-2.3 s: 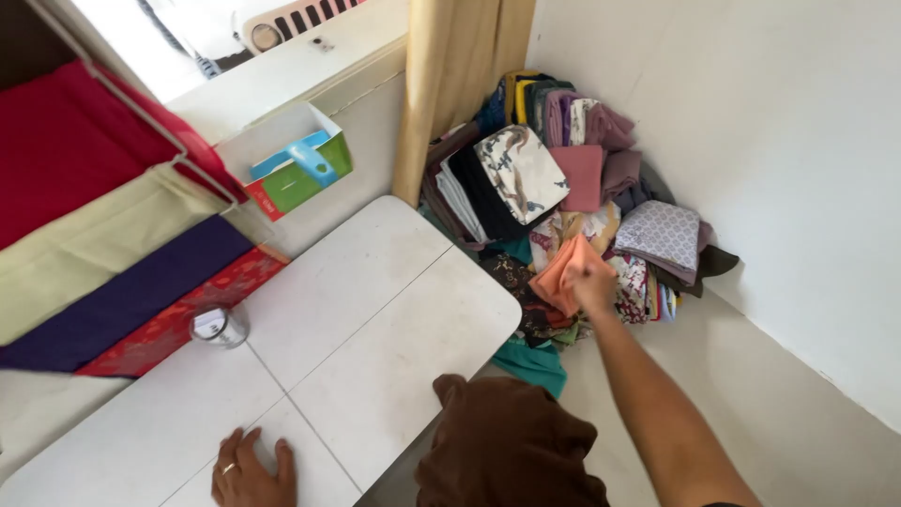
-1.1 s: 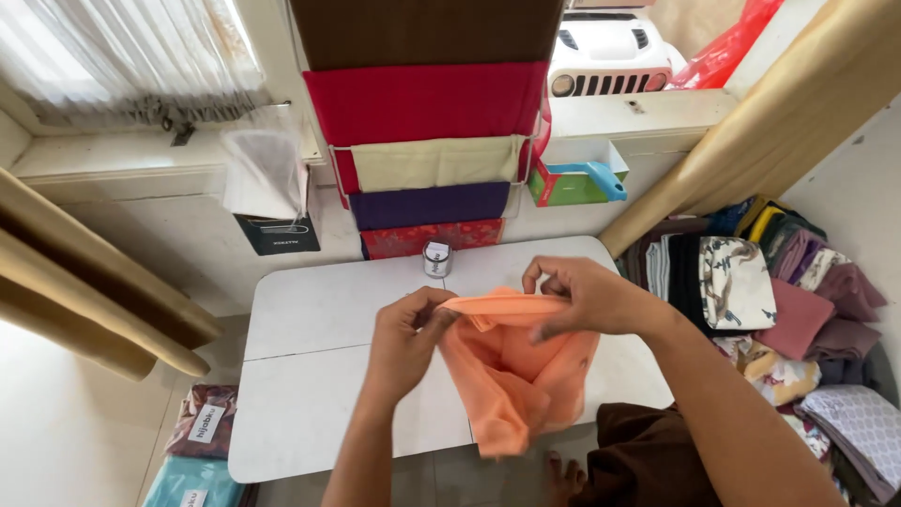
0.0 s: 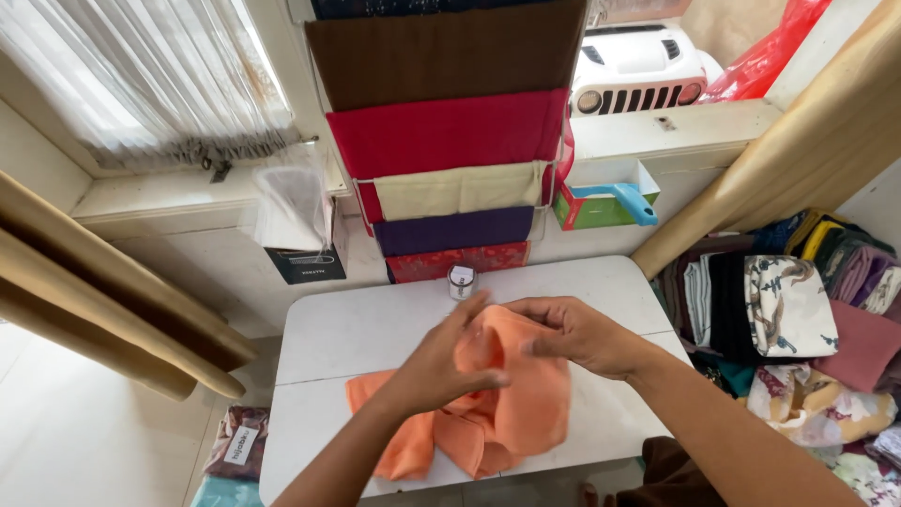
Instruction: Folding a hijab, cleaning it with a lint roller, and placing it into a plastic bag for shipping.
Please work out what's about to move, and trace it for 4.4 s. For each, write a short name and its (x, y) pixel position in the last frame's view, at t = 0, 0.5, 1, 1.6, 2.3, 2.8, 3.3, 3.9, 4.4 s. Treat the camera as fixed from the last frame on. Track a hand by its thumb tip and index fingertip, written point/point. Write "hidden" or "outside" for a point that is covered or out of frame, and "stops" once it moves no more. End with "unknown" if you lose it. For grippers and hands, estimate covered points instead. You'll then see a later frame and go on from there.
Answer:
orange hijab: (486, 401) (481, 393) (474, 396) (469, 392) (421, 352) (442, 425) (459, 392) (455, 413) (470, 369)
left hand: (507, 389)/(482, 291) (490, 347)/(483, 340) (478, 340)/(477, 355) (458, 312)/(472, 316) (212, 265)/(224, 266) (462, 323)/(470, 328) (418, 298)/(432, 297) (470, 331)/(479, 332) (436, 330)/(439, 309)
right hand: (513, 346)/(485, 317) (522, 339)/(516, 291) (515, 324)/(520, 308) (514, 313)/(503, 301) (675, 280)/(652, 283) (471, 381)/(481, 289) (506, 321)/(501, 310) (479, 340)/(483, 311) (573, 238)/(569, 239)

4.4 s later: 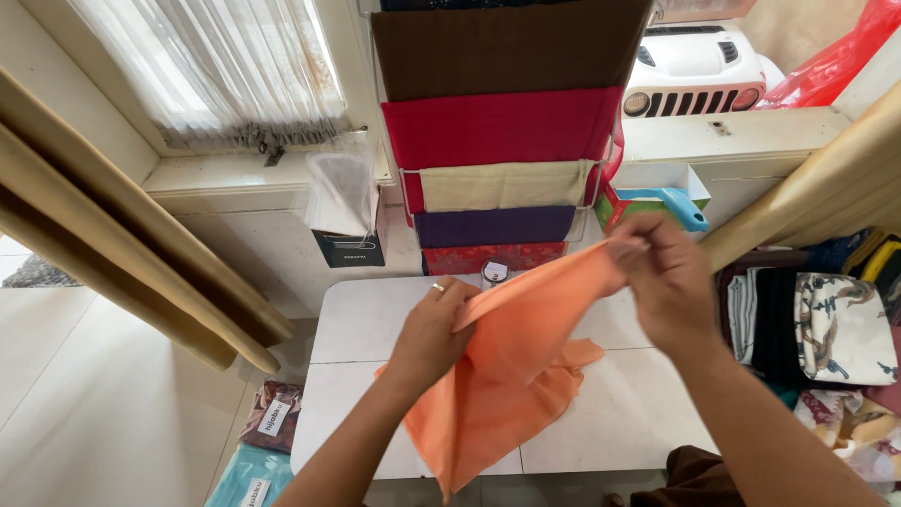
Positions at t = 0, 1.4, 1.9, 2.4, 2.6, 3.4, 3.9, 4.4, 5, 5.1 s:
orange hijab: (507, 359) (479, 288) (500, 196) (514, 360) (509, 389) (502, 367) (502, 377) stops
blue lint roller: (670, 200) (670, 200) (670, 200) (670, 200) (670, 200) (670, 200) (670, 200) (670, 200) (670, 200) (650, 190)
left hand: (474, 320)/(478, 299) (225, 212)/(206, 192) (163, 122)/(147, 147) (264, 465)/(277, 450) (297, 501)/(292, 501) (384, 311)/(359, 288) (449, 376)/(432, 336) (450, 403)/(436, 359) (374, 401)/(349, 369) (373, 398)/(354, 367)

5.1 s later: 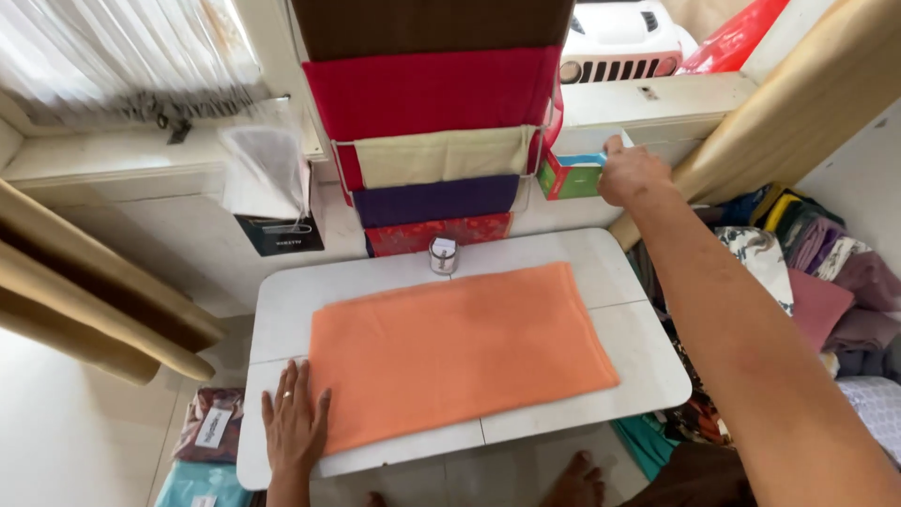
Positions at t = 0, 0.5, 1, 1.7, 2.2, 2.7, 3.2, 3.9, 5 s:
blue lint roller: (588, 161) (428, 311) (487, 311) (399, 358) (607, 346) (447, 388) (616, 373) (347, 418) (338, 326)
left hand: (327, 396)/(303, 367) (336, 400)/(320, 372) (337, 406)/(319, 376) (336, 402)/(321, 373) (339, 402)/(323, 372) (340, 399)/(324, 370) (340, 402)/(321, 372) (286, 403)/(272, 372) (317, 404)/(294, 378)
right hand: (604, 177)/(615, 153) (477, 302)/(452, 289) (519, 306)/(497, 301) (427, 357)/(406, 348) (642, 349)/(618, 334) (480, 393)/(462, 379) (652, 375)/(626, 359) (379, 414)/(362, 404) (367, 326)/(351, 314)

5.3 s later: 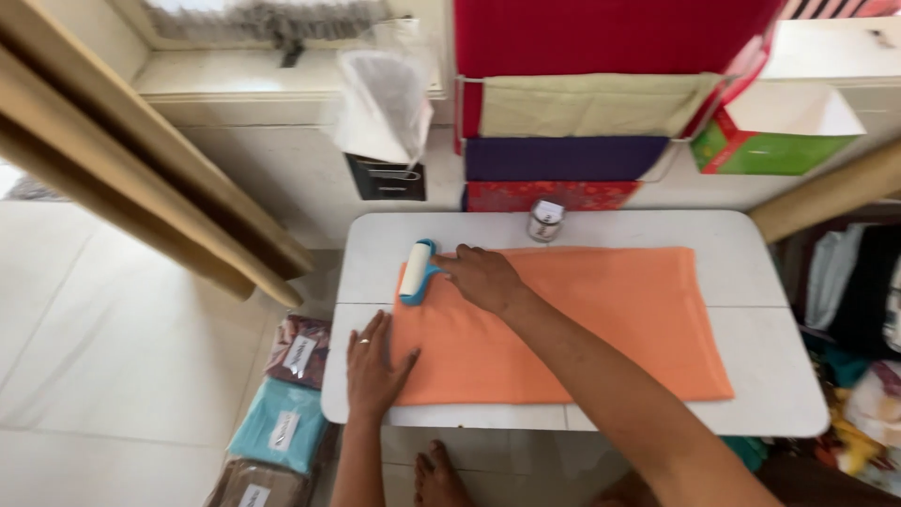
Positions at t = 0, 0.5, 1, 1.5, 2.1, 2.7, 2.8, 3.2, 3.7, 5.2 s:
orange hijab: (560, 324) (560, 324) (560, 324) (560, 324) (563, 327) (624, 321) (624, 322) (628, 314) (593, 367) (557, 338)
blue lint roller: (425, 270) (697, 309) (800, 113) (828, 136) (828, 136) (828, 136) (828, 136) (828, 136) (828, 136) (785, 119)
left hand: (416, 351)/(387, 316) (409, 348)/(392, 321) (408, 349)/(392, 320) (412, 344)/(384, 314) (417, 386)/(399, 394) (710, 394)/(710, 390) (742, 413)/(732, 393) (571, 395)/(585, 377) (503, 426)/(501, 442) (540, 351)/(524, 299)
right hand: (451, 278)/(433, 260) (724, 306)/(699, 287) (801, 127)/(818, 106) (675, 157)/(729, 101) (432, 288)/(427, 297) (686, 255)/(679, 263) (711, 272)/(682, 264) (690, 393)/(679, 370) (638, 433)/(635, 435) (801, 137)/(832, 75)

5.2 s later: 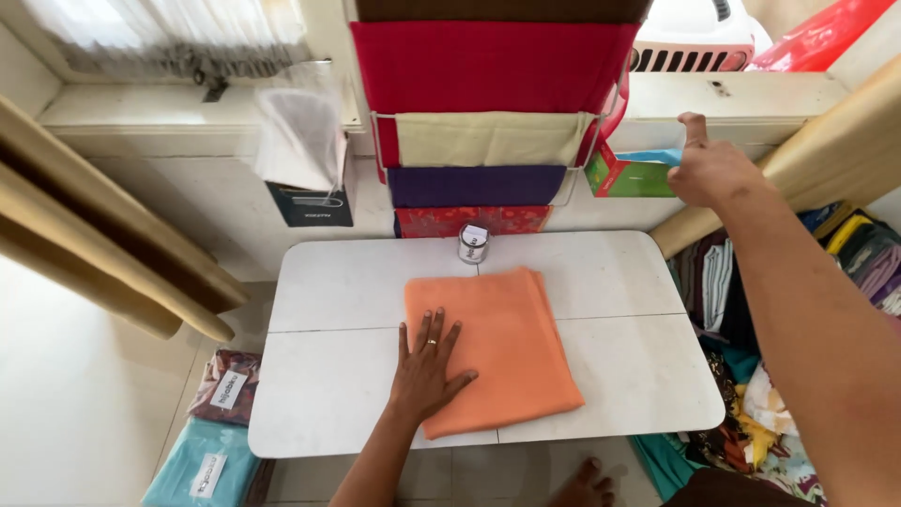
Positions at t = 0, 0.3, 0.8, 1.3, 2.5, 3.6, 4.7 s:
blue lint roller: (656, 156) (637, 196) (548, 404) (511, 272) (436, 409) (421, 321) (669, 167)
left hand: (475, 373)/(458, 322) (472, 400)/(452, 340) (475, 417)/(460, 352) (476, 417)/(460, 353) (387, 351)/(399, 320) (406, 374)/(392, 338) (422, 382)/(418, 348)
right hand: (672, 171)/(690, 121) (664, 241)/(666, 209) (561, 433)/(558, 408) (520, 293)/(523, 275) (475, 410)/(452, 405) (454, 319)/(428, 307) (631, 186)/(658, 162)

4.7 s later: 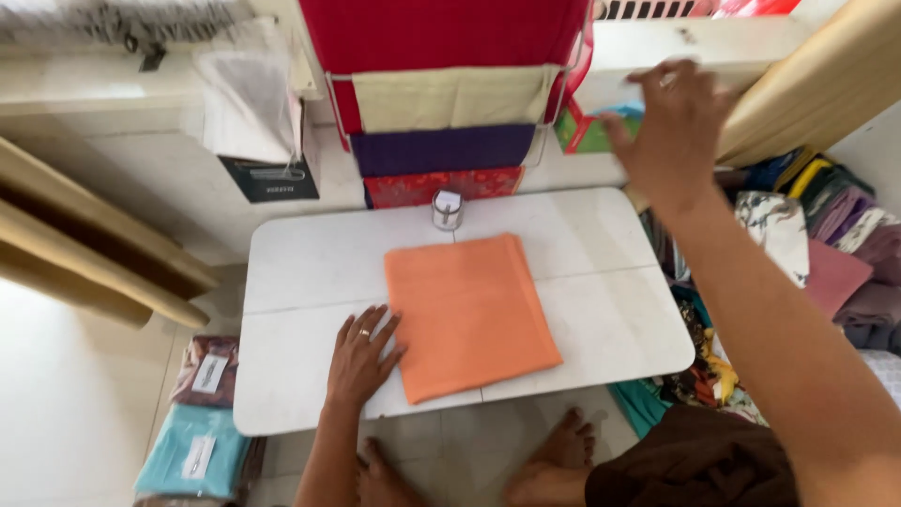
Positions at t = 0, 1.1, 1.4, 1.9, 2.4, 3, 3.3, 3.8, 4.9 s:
orange hijab: (469, 315) (481, 337) (477, 313) (469, 305) (467, 313) stops
blue lint roller: (619, 115) (619, 115) (619, 115) (619, 115) (619, 115) (619, 115) (608, 129) (442, 298) (408, 315)
left hand: (405, 344)/(398, 311) (420, 390)/(414, 400) (393, 298)/(400, 320) (403, 270)/(391, 275) (447, 336)/(422, 283) (415, 342)/(409, 299) (419, 346)/(399, 296) (420, 346)/(400, 296) (431, 372)/(394, 293)
right hand: (599, 131)/(626, 104) (552, 371)/(562, 378) (536, 280)/(530, 273) (521, 267)/(529, 246) (492, 314)/(501, 272) (624, 129)/(659, 90) (622, 164)/(645, 130) (479, 303)/(457, 288) (436, 317)/(422, 305)

